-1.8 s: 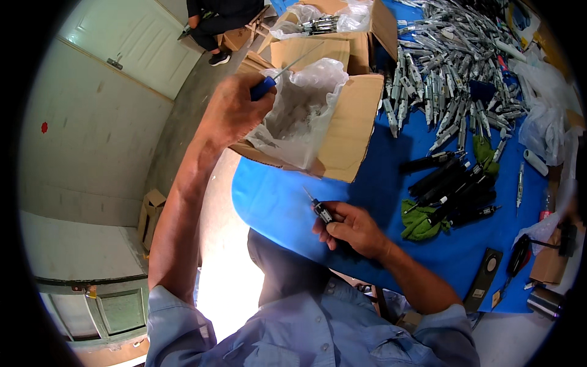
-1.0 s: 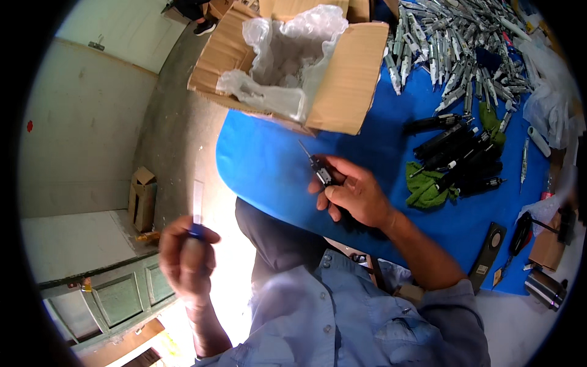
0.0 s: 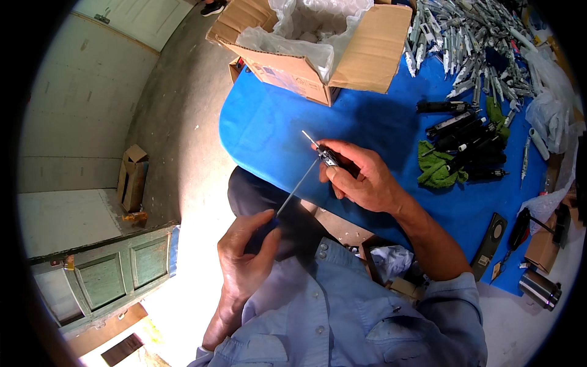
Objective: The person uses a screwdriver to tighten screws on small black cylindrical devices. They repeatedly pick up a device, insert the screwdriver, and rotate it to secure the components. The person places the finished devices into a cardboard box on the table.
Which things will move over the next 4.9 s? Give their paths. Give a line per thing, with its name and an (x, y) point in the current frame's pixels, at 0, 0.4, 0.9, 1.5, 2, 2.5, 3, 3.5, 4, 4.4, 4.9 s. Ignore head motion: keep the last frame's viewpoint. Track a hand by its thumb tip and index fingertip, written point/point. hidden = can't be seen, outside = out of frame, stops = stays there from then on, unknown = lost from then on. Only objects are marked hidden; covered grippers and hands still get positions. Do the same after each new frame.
blue-handled screwdriver: (279, 212) (279, 211) (279, 210) (278, 209) (268, 207) (271, 206) (270, 201) (273, 204) (274, 200) (283, 200) (286, 194)
left hand: (274, 235)/(270, 216) (274, 233)/(270, 214) (272, 231)/(269, 212) (269, 227)/(270, 210) (260, 208)/(266, 207) (268, 218)/(261, 201) (265, 215)/(259, 199) (262, 201)/(270, 206) (272, 213)/(264, 190) (275, 205)/(278, 198) (275, 210)/(276, 200)

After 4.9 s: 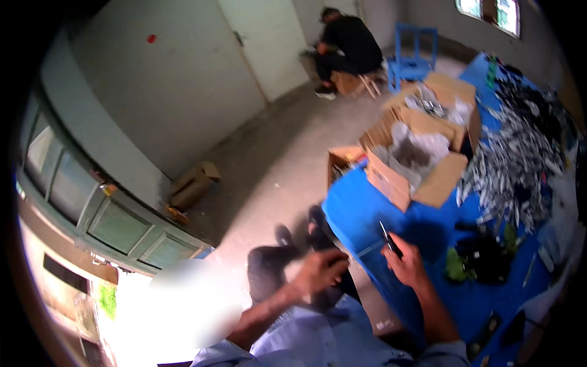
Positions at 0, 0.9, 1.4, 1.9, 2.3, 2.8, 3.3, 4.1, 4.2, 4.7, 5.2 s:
blue-handled screwdriver: (354, 257) (343, 268) (345, 265) (343, 267) (344, 267) (343, 267) (342, 270) (342, 270) (343, 269) (343, 272) (344, 268)
left hand: (344, 263)/(344, 259) (338, 268)/(340, 267) (336, 272)/(339, 262) (339, 276)/(338, 267) (338, 273)/(339, 262) (337, 277)/(338, 263) (338, 269)/(340, 268) (338, 269)/(340, 270) (339, 274)/(338, 269) (337, 269)/(341, 270) (335, 277)/(338, 265)

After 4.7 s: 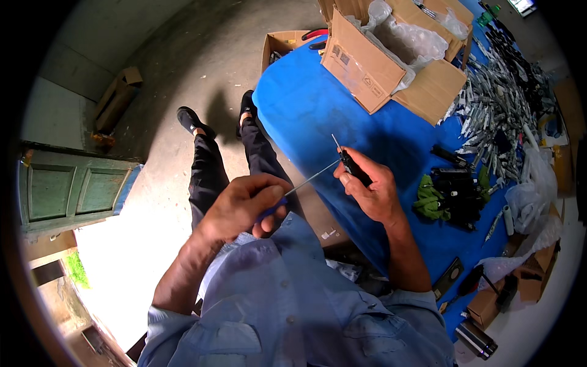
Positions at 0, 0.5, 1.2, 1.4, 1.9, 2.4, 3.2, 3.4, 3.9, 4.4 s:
blue-handled screwdriver: (287, 194) (289, 187) (288, 190) (288, 189) (288, 190) (288, 188) (288, 184) (289, 183) (290, 181) (283, 156)
left hand: (280, 190)/(285, 189) (277, 201)/(281, 184) (282, 202)/(280, 183) (283, 195)/(284, 187) (283, 203)/(282, 184) (282, 194)/(283, 181) (282, 195)/(281, 178) (283, 189)/(285, 178) (284, 188)/(286, 175) (301, 173)/(296, 169)

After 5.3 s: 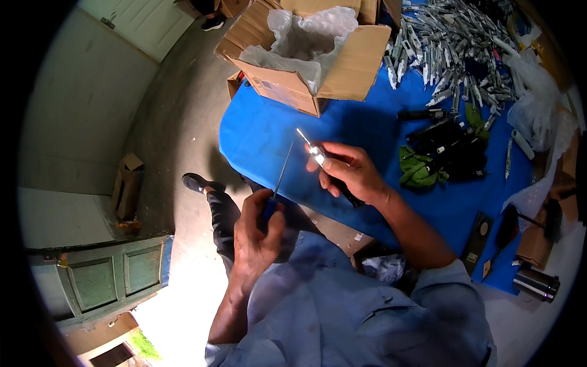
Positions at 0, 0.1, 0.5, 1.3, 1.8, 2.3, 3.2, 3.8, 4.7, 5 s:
blue-handled screwdriver: (275, 193) (278, 203) (280, 205) (278, 205) (277, 204) (278, 203) (271, 202) (266, 201) (282, 162) (294, 155)
left hand: (277, 212)/(271, 194) (273, 220)/(270, 201) (272, 230)/(271, 208) (270, 227)/(271, 206) (269, 226)/(270, 207) (269, 226)/(269, 207) (262, 220)/(262, 201) (255, 202)/(261, 197) (299, 171)/(292, 167) (306, 160)/(301, 160)
right hand: (323, 161)/(309, 150) (324, 159)/(309, 148) (321, 163)/(308, 148) (319, 168)/(309, 149) (317, 169)/(308, 150) (317, 169)/(307, 150) (316, 172)/(306, 154) (318, 171)/(308, 153) (318, 169)/(309, 152) (316, 174)/(306, 153)

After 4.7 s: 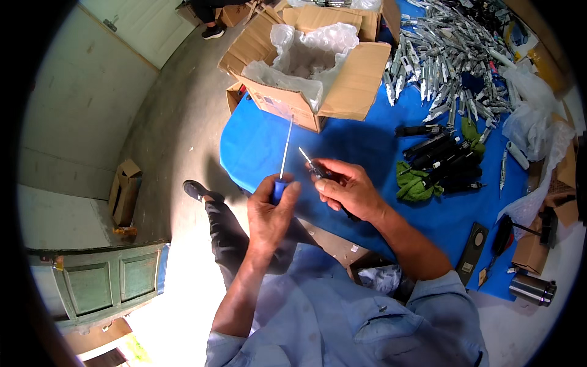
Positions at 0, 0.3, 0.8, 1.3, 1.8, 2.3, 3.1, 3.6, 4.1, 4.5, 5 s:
blue-handled screwdriver: (281, 177) (293, 170) (277, 174) (267, 30) (231, 163) (284, 218) (278, 226) (279, 225) (274, 223) (273, 225) (265, 233)
black cylindrical device with metal tip: (329, 182) (325, 181) (322, 179) (322, 191) (330, 177) (326, 178) (321, 184) (320, 185) (319, 188) (314, 191) (313, 192)
left hand: (297, 186)/(291, 182) (304, 176)/(300, 175) (290, 171)/(290, 181) (273, 42)/(261, 41) (234, 167)/(242, 158) (278, 245)/(276, 223) (274, 248)/(274, 227) (274, 246)/(276, 226) (266, 246)/(272, 226) (267, 248)/(270, 225) (264, 248)/(258, 230)
right hand: (316, 184)/(308, 168) (314, 189)/(304, 168) (316, 186)/(303, 168) (313, 180)/(301, 170) (324, 169)/(309, 157) (317, 185)/(306, 164) (314, 194)/(304, 171) (314, 193)/(305, 171) (312, 197)/(306, 174) stops

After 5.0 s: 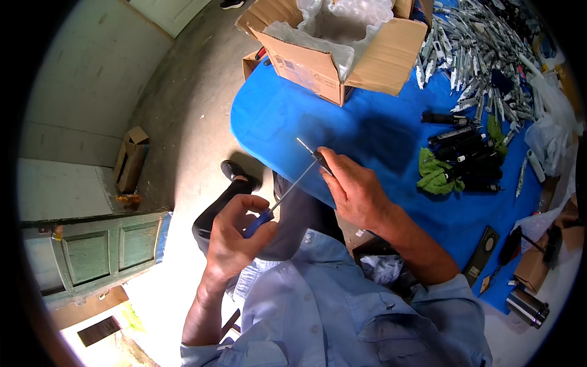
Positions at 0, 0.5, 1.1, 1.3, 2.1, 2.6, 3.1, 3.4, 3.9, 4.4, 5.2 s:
blue-handled screwdriver: (272, 209) (278, 207) (268, 205) (277, 206) (278, 205) (280, 197) (278, 206) (274, 202) (277, 211) stops
left hand: (270, 226)/(265, 206) (267, 210)/(274, 214) (267, 216)/(264, 202) (268, 209)/(273, 214) (269, 209)/(276, 210) (282, 214)/(273, 194) (278, 220)/(273, 203) (272, 217)/(270, 204) (280, 224)/(273, 205) (265, 206)/(273, 206) (266, 203)/(277, 203)
right hand: (325, 177)/(323, 149) (328, 178)/(325, 150) (326, 177)/(323, 152) (326, 179)/(323, 153) (327, 174)/(324, 152) (334, 168)/(327, 147) (328, 170)/(323, 149) stops

